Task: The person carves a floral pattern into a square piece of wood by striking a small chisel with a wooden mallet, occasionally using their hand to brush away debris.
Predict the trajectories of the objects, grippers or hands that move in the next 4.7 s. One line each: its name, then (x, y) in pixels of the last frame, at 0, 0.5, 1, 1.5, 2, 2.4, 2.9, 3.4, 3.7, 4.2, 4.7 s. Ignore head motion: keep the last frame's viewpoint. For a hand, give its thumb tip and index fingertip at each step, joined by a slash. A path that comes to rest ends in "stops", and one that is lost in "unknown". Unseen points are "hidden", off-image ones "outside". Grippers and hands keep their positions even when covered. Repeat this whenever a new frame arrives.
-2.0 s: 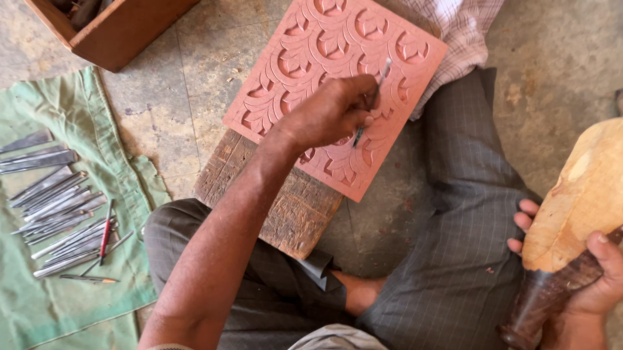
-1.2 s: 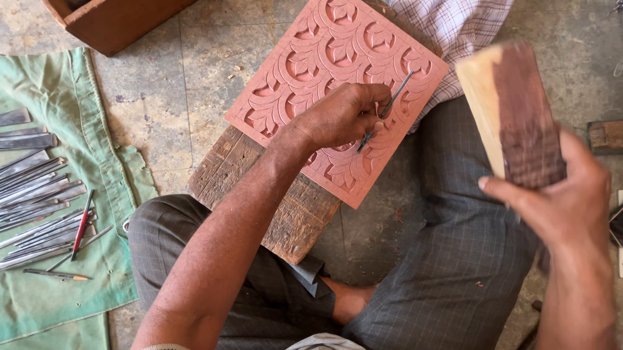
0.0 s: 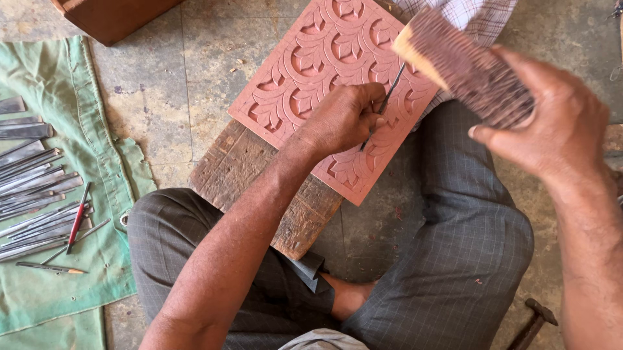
thin metal chisel: (384, 105) (384, 104) (377, 102) (372, 103) (369, 106) (368, 108) (362, 112) (359, 113) (358, 116) (354, 118) (354, 124)
two-tone wooden mallet: (487, 87) (499, 78) (505, 64) (485, 67) (472, 64) (484, 56) (457, 72) (480, 47) (475, 50) (465, 51) (446, 74)
left hand: (385, 121)/(369, 114) (381, 121)/(369, 113) (377, 117)/(363, 115) (375, 121)/(360, 116) (372, 122)/(358, 118) (368, 123)/(359, 117) (365, 123)/(354, 122) (363, 126)/(352, 126) (361, 129)/(351, 128) (357, 130)/(350, 131) (358, 133)/(351, 133)
right hand: (474, 131)/(506, 52) (479, 122)/(509, 47) (470, 107)/(512, 36) (476, 110)/(498, 39) (472, 112)/(495, 31) (470, 100)/(489, 26) (466, 106)/(479, 32) (458, 100)/(472, 22) (450, 100)/(466, 21) (451, 100)/(462, 31) (456, 96)/(459, 36)

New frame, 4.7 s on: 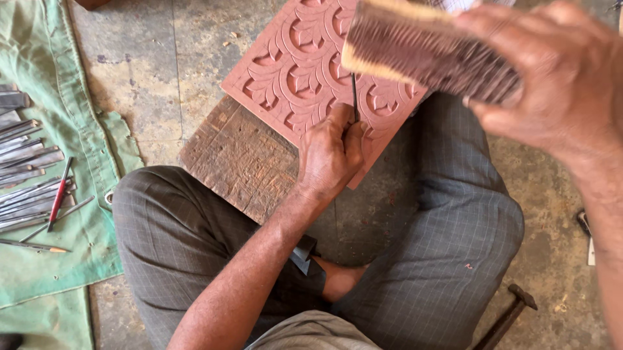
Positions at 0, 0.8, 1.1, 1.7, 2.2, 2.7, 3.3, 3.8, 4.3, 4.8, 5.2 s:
thin metal chisel: (356, 113) (350, 121) (351, 122) (348, 132) (383, 181) (325, 198) (411, 36) (433, 41) stops
two-tone wooden mallet: (458, 63) (439, 68) (437, 55) (426, 80) (558, 153) (498, 250) (550, 252) (555, 251) (556, 247) (580, 82) (587, 28)
left hand: (360, 122)/(352, 122) (357, 127)/(347, 133) (356, 127)/(346, 134) (351, 133)/(347, 142) (380, 192)/(374, 193) (338, 203)/(332, 200) (412, 50)/(414, 36) (421, 64)/(425, 52) stops
right hand: (465, 88)/(475, 23) (460, 92)/(448, 34) (460, 91)/(445, 33) (452, 89)/(424, 49) (513, 194)/(581, 145) (483, 269)/(494, 258) (561, 271)/(542, 241) (574, 267)/(530, 235) (544, 273)/(535, 236) (534, 130)/(585, 80) (539, 79)/(598, 8)

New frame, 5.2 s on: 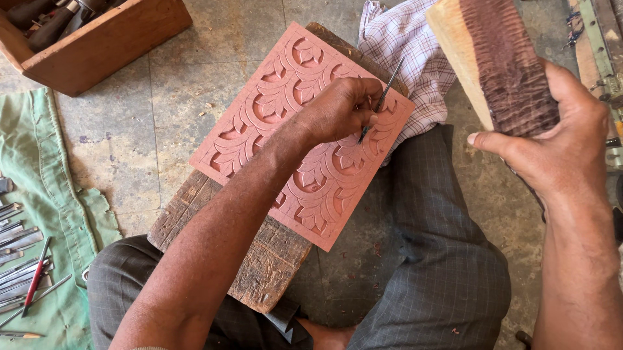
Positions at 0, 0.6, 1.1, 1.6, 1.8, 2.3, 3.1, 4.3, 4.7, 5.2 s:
thin metal chisel: (381, 100) (381, 100) (375, 97) (371, 97) (369, 97) (366, 98) (362, 103) (353, 89) (383, 104) (381, 105)
two-tone wooden mallet: (504, 87) (496, 73) (480, 71) (467, 63) (491, 42) (473, 50) (451, 58) (480, 67) (500, 94) (492, 96)
left hand: (378, 119)/(376, 111) (377, 120)/(370, 113) (373, 117)/(364, 109) (368, 116)/(359, 111) (364, 115)/(357, 112) (367, 117)/(354, 114) (367, 119)/(352, 118) (362, 106)/(355, 106) (379, 125)/(373, 115) (380, 127)/(375, 118)
right hand: (476, 131)/(508, 71) (469, 119)/(508, 53) (470, 114)/(498, 42) (472, 105)/(490, 31) (463, 95)/(495, 13) (468, 99)/(487, 27) (464, 86)/(471, 21) (455, 114)/(483, 30) (475, 142)/(506, 75) (472, 147)/(503, 84)

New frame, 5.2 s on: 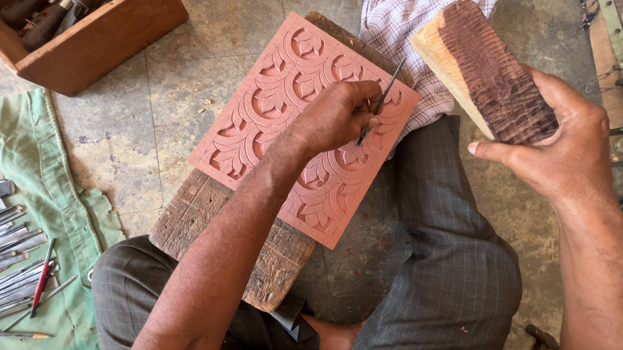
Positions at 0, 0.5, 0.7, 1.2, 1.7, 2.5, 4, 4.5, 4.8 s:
thin metal chisel: (381, 101) (377, 100) (373, 99) (369, 100) (363, 101) (305, 223) (177, 204) (205, 221) (197, 221)
two-tone wooden mallet: (498, 89) (481, 81) (488, 68) (497, 52) (467, 64) (541, 154) (504, 226) stops
square pink carved wood panel: (305, 126) (305, 126) (305, 126) (305, 126) (305, 126) (305, 126) (312, 132) (319, 140) (330, 145)
left hand: (379, 124)/(374, 114) (375, 123)/(362, 119) (373, 121)/(361, 116) (369, 123)/(354, 118) (356, 120)/(351, 117) (306, 215)/(306, 209) (187, 212)/(197, 220) (211, 232)/(214, 237) (195, 217)/(199, 221)
right hand: (477, 144)/(511, 77) (469, 125)/(509, 49) (465, 119)/(500, 47) (461, 98)/(500, 18) (462, 115)/(486, 30) (499, 188)/(546, 152) (384, 100)/(402, 91) (397, 109)/(411, 98) (416, 121)/(429, 102)

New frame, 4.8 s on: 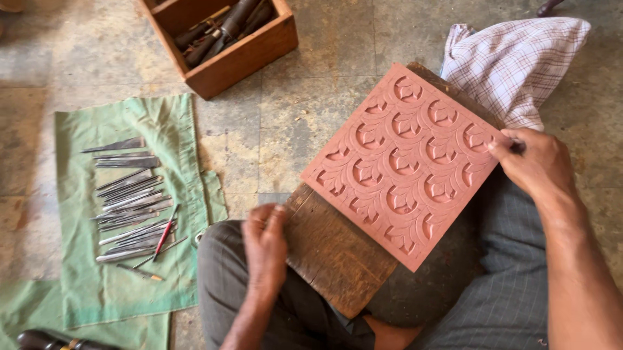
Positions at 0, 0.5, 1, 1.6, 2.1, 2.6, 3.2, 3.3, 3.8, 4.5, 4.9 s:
thin metal chisel: (280, 211) (343, 99) (407, 89) (409, 88) (406, 89) (401, 88) (397, 88) (397, 87) (392, 89) (386, 89) (383, 92)
two-tone wooden mallet: (591, 269) (591, 269) (614, 283) outside (517, 61) (509, 58) (507, 47) (524, 24) (496, 42) (510, 15) (478, 27)
left hand: (280, 207)/(281, 212) (343, 92)/(342, 82) (399, 105)/(411, 88) (399, 106)/(411, 89) (392, 103)/(398, 102) (383, 101)/(395, 100) (380, 101)/(392, 102) (379, 101)/(390, 101) (388, 108)/(382, 103) (385, 113)/(377, 107) (383, 112)/(375, 110)
right hand: (493, 148)/(509, 132) (574, 217)/(601, 192) (587, 243)/(622, 217) (569, 174)/(615, 139) (499, 106)/(532, 53) (500, 95)/(530, 36) (498, 81)/(532, 13) (494, 71)/(537, 6) (488, 83)/(518, 9) (477, 69)/outside (482, 71)/(490, 9)

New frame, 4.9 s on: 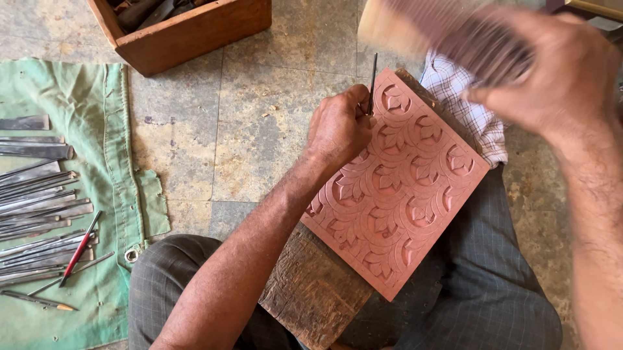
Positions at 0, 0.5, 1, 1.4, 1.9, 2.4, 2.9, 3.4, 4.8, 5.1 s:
thin metal chisel: (371, 98) (367, 102) (375, 90) (393, 101) (393, 102) (391, 103) (387, 102) (384, 103) (331, 199) (364, 217)
two-tone wooden mallet: (472, 44) (484, 36) (500, 65) (509, 91) (507, 89) (498, 86) (491, 82) (524, 62) (612, 177) (600, 217)
left hand: (369, 119)/(361, 117) (366, 121)/(362, 115) (371, 108)/(373, 102) (384, 123)/(386, 113) (381, 123)/(383, 115) (381, 124)/(377, 119) (368, 118)/(374, 118) (368, 123)/(367, 120) (335, 202)/(335, 197) (363, 235)/(357, 213)
right hand: (474, 90)/(493, 28) (465, 81)/(486, 16) (476, 108)/(516, 48) (486, 137)/(515, 93) (483, 137)/(510, 88) (477, 127)/(512, 80) (472, 119)/(504, 72) (479, 98)/(515, 54) (597, 202)/(592, 174) (617, 222)/(580, 202)

